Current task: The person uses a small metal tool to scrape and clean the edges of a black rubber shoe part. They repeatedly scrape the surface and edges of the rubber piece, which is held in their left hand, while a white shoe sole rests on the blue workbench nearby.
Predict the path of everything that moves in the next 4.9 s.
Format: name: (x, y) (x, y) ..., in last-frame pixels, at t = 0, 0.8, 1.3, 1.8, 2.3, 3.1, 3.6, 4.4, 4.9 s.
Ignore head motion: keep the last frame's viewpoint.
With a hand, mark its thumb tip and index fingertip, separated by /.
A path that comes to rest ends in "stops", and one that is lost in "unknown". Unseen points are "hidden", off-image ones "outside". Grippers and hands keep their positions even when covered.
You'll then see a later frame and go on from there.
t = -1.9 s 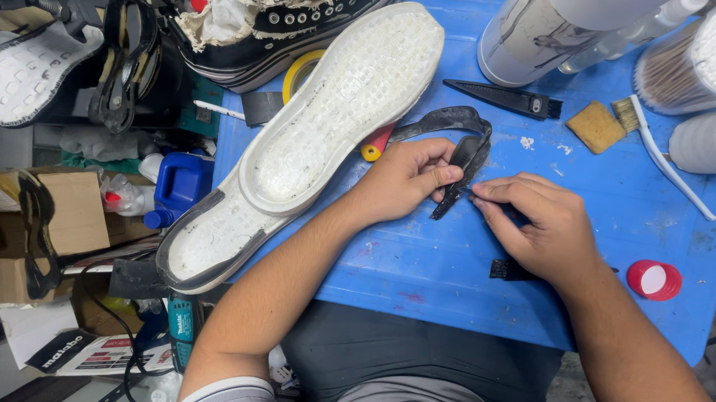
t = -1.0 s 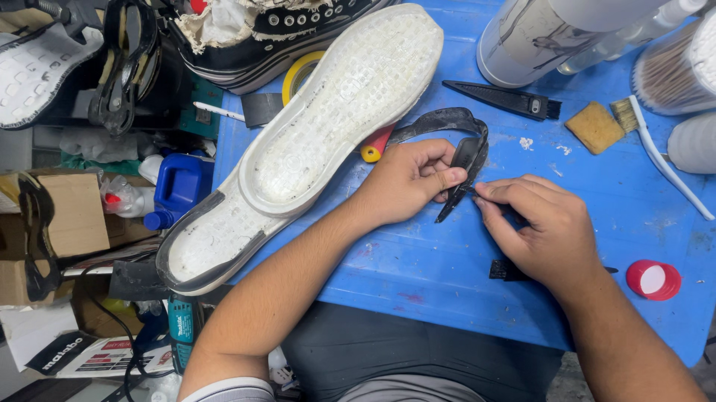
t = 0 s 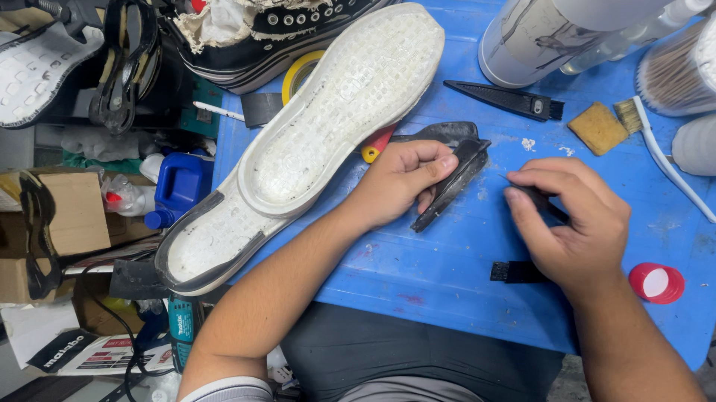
curved black rubber shoe piece: (465, 154) (461, 175) (453, 214) (446, 250) (445, 251) (445, 247) (447, 245) (455, 230) (469, 220)
slim gray and red craft knife: (546, 203) (528, 204) (528, 201) (532, 206) (529, 207) (526, 228) (533, 224) (541, 226) (558, 204)
left hand: (455, 159)/(460, 173) (448, 181)/(469, 158) (449, 179)/(455, 176) (461, 218)/(446, 232) (460, 220)/(446, 232) (464, 215)/(451, 226) (460, 209)/(451, 217) (462, 193)/(453, 199) (466, 215)/(477, 205)
right hand: (509, 190)/(516, 177) (489, 213)/(494, 180) (510, 201)/(512, 188) (497, 191)/(500, 176) (495, 192)/(497, 179) (484, 217)/(485, 205) (481, 215)/(483, 207) (481, 232)/(482, 226) (493, 216)/(493, 203)

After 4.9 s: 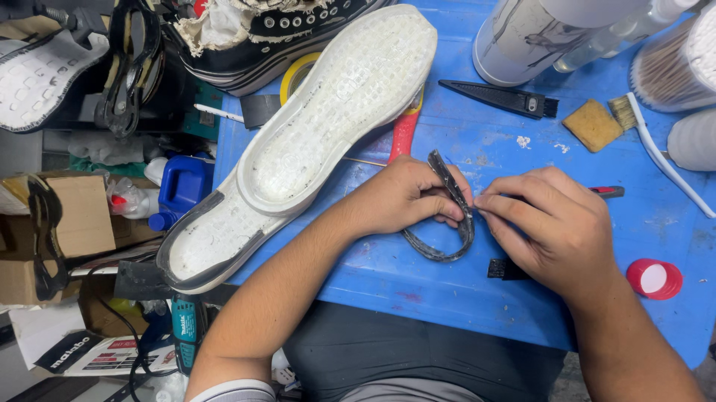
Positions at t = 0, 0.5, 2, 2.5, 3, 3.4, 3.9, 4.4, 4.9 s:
slim gray and red craft knife: (550, 200) (564, 203) (558, 210) (558, 198) (572, 200) (571, 185) (574, 197) (572, 194) (561, 217)
right hand: (486, 213)/(485, 200) (487, 222)/(482, 205) (489, 234)/(485, 221) (487, 217)/(485, 204) (490, 227)/(482, 211) (488, 215)/(479, 195) (492, 221)/(486, 206) (491, 221)/(479, 202) (490, 217)/(495, 208)

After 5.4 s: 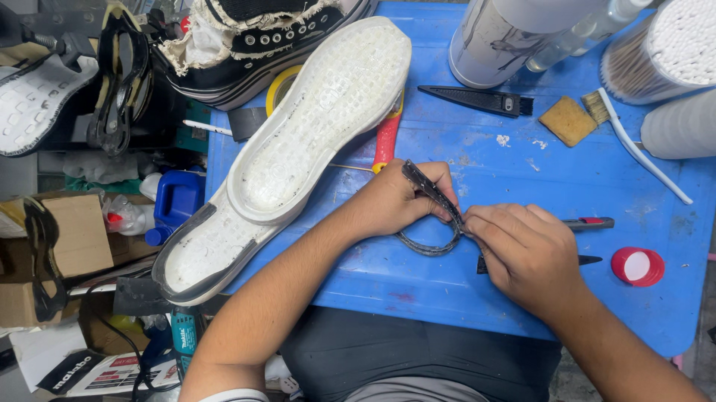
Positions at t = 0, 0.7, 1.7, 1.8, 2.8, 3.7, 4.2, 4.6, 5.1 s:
curved black rubber shoe piece: (451, 211) (447, 213) (449, 211) (448, 210) (453, 197) (455, 184) (454, 179) (454, 178) (454, 172)
slim gray and red craft knife: (543, 227) (543, 213) (542, 208) (542, 208) (534, 224) (525, 211) (538, 212) (533, 219) (531, 222)
left hand: (446, 210)/(448, 204) (448, 208)/(441, 202) (449, 209)/(441, 203) (450, 209)/(442, 203) (447, 194)/(439, 188) (464, 197)/(446, 200) (464, 229)/(458, 206) (465, 219)/(460, 200) (460, 219)/(462, 186)
right hand: (474, 231)/(471, 221) (477, 223)/(469, 213) (477, 220)/(470, 211) (480, 224)/(470, 213) (471, 228)/(474, 223) (480, 210)/(483, 203) (481, 203)/(486, 196) (477, 207)/(482, 199) (470, 214)/(474, 205)

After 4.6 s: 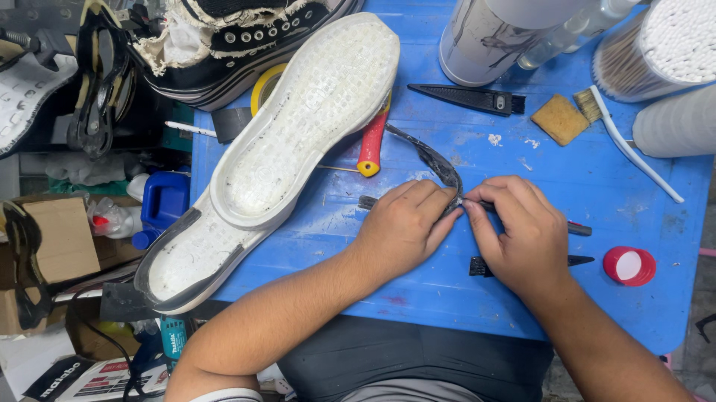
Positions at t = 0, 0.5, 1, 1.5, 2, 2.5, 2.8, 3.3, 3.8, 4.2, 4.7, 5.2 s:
curved black rubber shoe piece: (446, 174) (446, 168) (448, 163) (448, 158) (450, 160) (454, 162) (454, 163) (471, 147) stops
slim gray and red craft knife: (526, 216) (524, 219) (528, 213) (538, 218) (543, 217) (543, 219) (543, 216) (544, 215) (540, 217) (534, 223) (532, 225) (523, 230)
left hand: (457, 216)/(452, 197) (453, 216)/(454, 183) (443, 218)/(440, 201) (455, 217)/(447, 200) (457, 216)/(449, 203) (457, 217)/(451, 205) (458, 219)/(454, 202) (448, 215)/(444, 203) (451, 217)/(443, 209) (452, 216)/(441, 210) (454, 215)/(444, 209) (452, 214)/(451, 195)
right hand: (469, 204)/(475, 196) (463, 211)/(467, 202) (470, 199)/(474, 191) (474, 197)/(477, 190) (476, 199)/(479, 192) (478, 203)/(480, 195) (479, 194)/(482, 188) (480, 195)/(483, 187) (478, 191)/(480, 188) (476, 197)/(481, 193) (477, 199)/(480, 193) (463, 210)/(466, 205)

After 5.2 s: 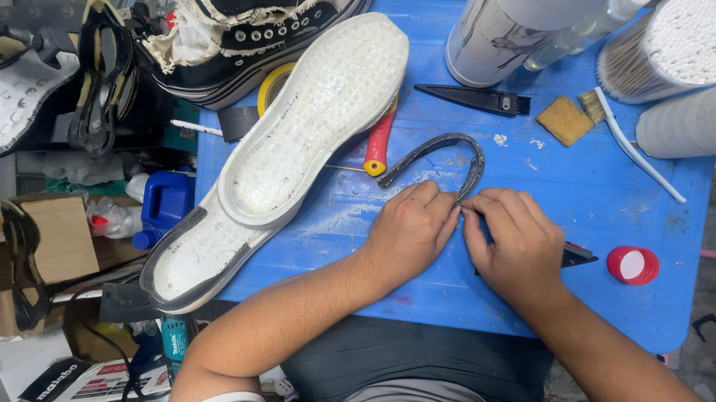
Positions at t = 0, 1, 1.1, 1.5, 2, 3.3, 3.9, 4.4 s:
curved black rubber shoe piece: (474, 146) (458, 212) (458, 212) (457, 208) (457, 206) (453, 203) (453, 202) (447, 187)
slim gray and red craft knife: (528, 230) (539, 210) (541, 203) (546, 209) (548, 215) (548, 236) (541, 231) (548, 224)
left hand: (457, 214)/(456, 195) (457, 193)/(456, 188) (454, 195)/(453, 192) (450, 190)/(449, 187) (449, 188)/(449, 183) (448, 188)/(449, 179) (450, 183)/(453, 182) (436, 177)/(451, 160)
right hand: (468, 211)/(471, 206) (470, 206)/(475, 197) (470, 207)/(474, 198) (476, 217)/(471, 207) (480, 222)/(472, 209) (480, 254)/(467, 233) (478, 240)/(466, 225) (490, 217)/(495, 209)

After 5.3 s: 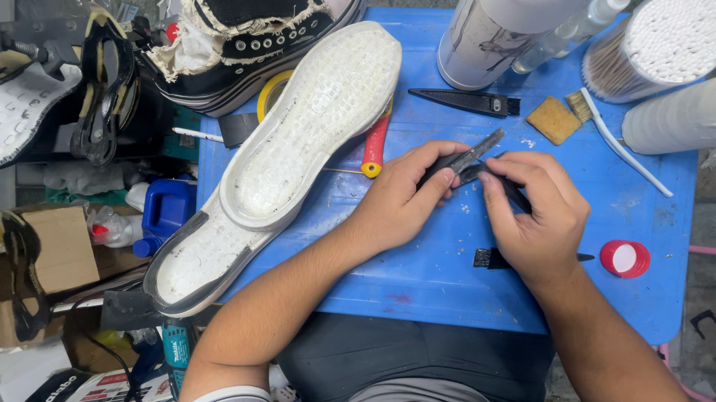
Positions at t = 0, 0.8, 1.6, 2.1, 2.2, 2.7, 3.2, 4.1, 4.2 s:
curved black rubber shoe piece: (456, 163) (464, 168) (468, 173) (462, 168) (464, 166) (459, 177) (456, 170) (456, 174) (462, 172)
slim gray and red craft knife: (515, 194) (533, 190) (538, 192) (509, 196) (520, 194) (510, 205) (493, 216) (513, 200) (497, 213)
left hand: (451, 172)/(467, 148) (449, 180)/(472, 157) (452, 184)/(471, 163) (454, 187)/(473, 154) (454, 190)/(474, 155) (447, 171)/(465, 162) (444, 167)/(454, 159) stops
right hand: (484, 174)/(497, 168) (500, 166)/(510, 160) (513, 166)/(524, 159) (485, 178)/(492, 168) (495, 172)/(503, 162) (477, 184)/(485, 173) (464, 192)/(469, 184) (485, 175)/(494, 165) (470, 187)/(478, 178)

